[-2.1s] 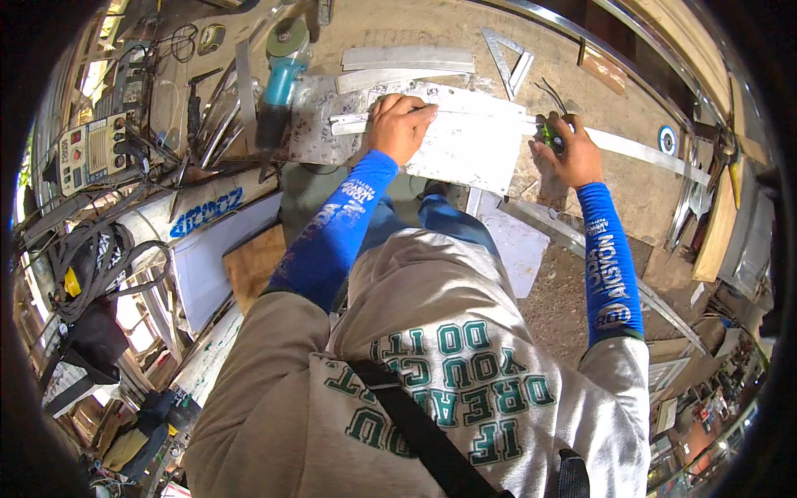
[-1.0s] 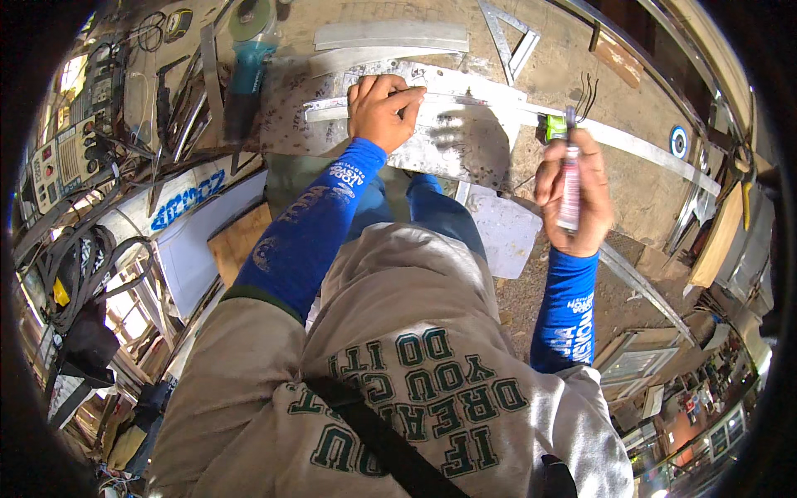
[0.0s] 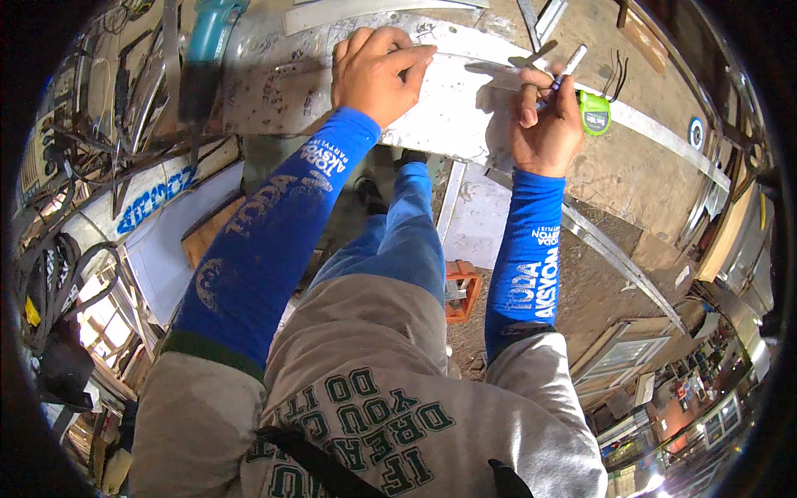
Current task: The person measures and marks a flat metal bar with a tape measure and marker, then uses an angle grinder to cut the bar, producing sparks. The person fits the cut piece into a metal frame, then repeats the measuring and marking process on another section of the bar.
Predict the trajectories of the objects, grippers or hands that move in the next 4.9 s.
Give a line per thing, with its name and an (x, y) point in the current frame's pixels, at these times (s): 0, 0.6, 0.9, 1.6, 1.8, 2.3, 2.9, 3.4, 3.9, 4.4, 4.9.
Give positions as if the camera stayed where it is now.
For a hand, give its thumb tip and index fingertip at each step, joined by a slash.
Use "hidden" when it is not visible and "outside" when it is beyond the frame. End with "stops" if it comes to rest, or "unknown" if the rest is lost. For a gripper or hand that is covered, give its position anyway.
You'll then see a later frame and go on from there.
green tape measure: (594, 115) (594, 115) (594, 115) (594, 115) (594, 115) (585, 112) (560, 126) (617, 158) (634, 165) stops
white marker pen: (567, 70) (526, 90) (520, 87) (522, 88) (524, 88) (546, 121) (567, 159) (635, 180) (599, 162) (520, 156) (491, 134)
metal triangle square: (540, 17) (540, 17) (540, 17) (540, 17) (540, 17) (540, 17) outside (455, 71) (419, 84) (423, 78) (426, 77)
left hand: (424, 61)/(434, 53) (424, 61)/(430, 54) (423, 61)/(429, 54) (424, 61)/(430, 54) (424, 61)/(430, 53) (417, 66)/(425, 58) (527, 29)/(505, 9) (435, 121)/(439, 97) (401, 123)/(410, 76) (405, 121)/(415, 78) (406, 121)/(419, 78)
right hand: (574, 85)/(553, 68) (492, 75)/(496, 74) (486, 75)/(490, 75) (487, 75)/(492, 77) (493, 77)/(496, 79) (556, 110)/(605, 111) (540, 136)/(580, 120) (604, 157)/(642, 160) (597, 139)/(585, 119) (507, 146)/(520, 138) (480, 132)/(493, 119)

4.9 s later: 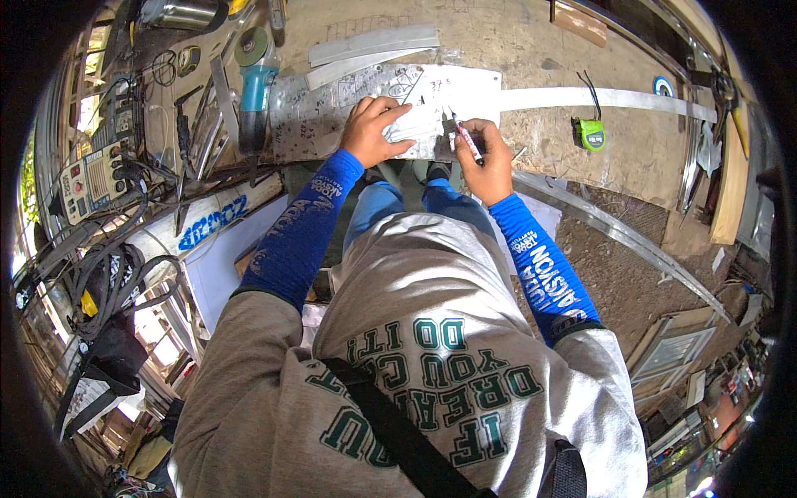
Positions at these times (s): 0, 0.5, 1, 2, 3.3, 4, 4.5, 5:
green tape measure: (590, 134) (590, 134) (590, 134) (589, 132) (322, 202) (282, 215) (288, 211) (318, 213)
white marker pen: (467, 138) (458, 129) (455, 127) (612, 137) (201, 132) (268, 184) (313, 196) (313, 185)
metal triangle square: (415, 106) (415, 105) (415, 105) (320, 103) (299, 104) stops
left hand: (408, 141)/(410, 107) (407, 142)/(411, 107) (410, 141)/(411, 108) (324, 132)/(315, 116) (296, 146)/(316, 144) (267, 169)/(285, 167) (312, 183)/(307, 181) (349, 202)/(334, 196)
right hand: (459, 139)/(467, 127) (451, 130)/(459, 121) (450, 128)/(455, 120) (574, 134)/(605, 132) (311, 93)/(304, 75) (353, 141)/(329, 132) (353, 173)/(339, 171) (341, 168)/(373, 194)

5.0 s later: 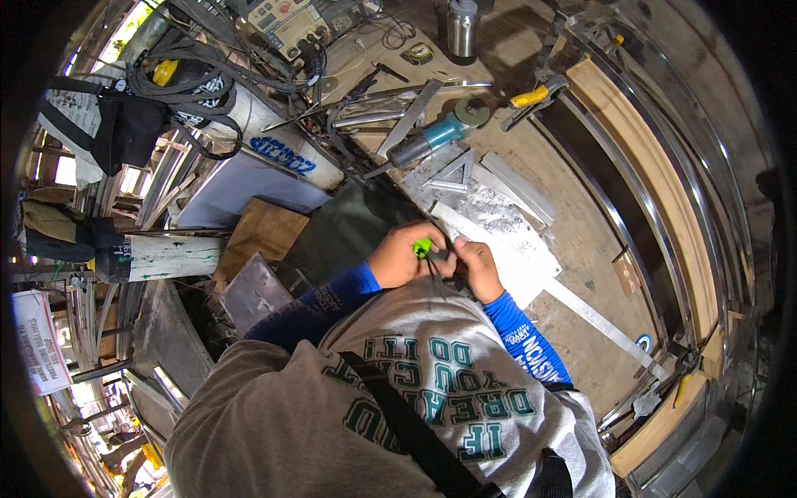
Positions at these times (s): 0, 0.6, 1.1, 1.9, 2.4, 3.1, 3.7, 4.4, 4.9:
green tape measure: (423, 248) (445, 209) (501, 145) stops
white marker pen: (451, 234) (505, 168) (478, 136) stops
teal angle grinder: (436, 134) (436, 134) (449, 135) (502, 276) (539, 376) (502, 320) (507, 316) stops
left hand: (447, 261)/(438, 249) (448, 219)/(445, 195) (429, 171)/(427, 141) (457, 293)/(469, 271) (485, 247)/(493, 229) (495, 256)/(497, 236) stops
right hand: (457, 239)/(452, 269) (535, 162)/(517, 168) (484, 305)/(478, 301) (530, 300)/(507, 271) (556, 389)/(542, 366) (524, 316)/(504, 320) (527, 308)/(507, 315) stops

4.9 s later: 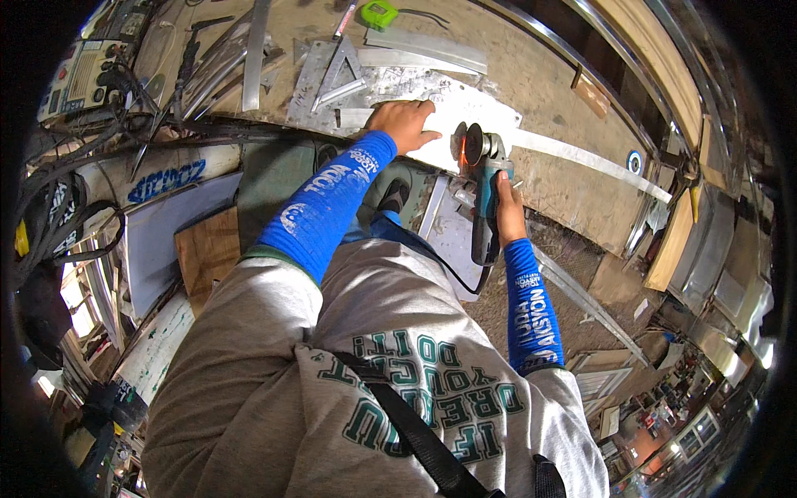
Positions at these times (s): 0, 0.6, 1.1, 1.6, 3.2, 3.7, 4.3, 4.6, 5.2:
teal angle grinder: (488, 192) (492, 186) (492, 179) (491, 176) (491, 187) stops
right hand: (503, 171)/(483, 185) (507, 165)/(487, 179) (509, 160)/(489, 174) (511, 156)/(489, 169) (512, 166)/(491, 179) (507, 174)/(487, 185) (508, 171)/(490, 179) (510, 174)/(490, 180) (506, 177)/(491, 188)

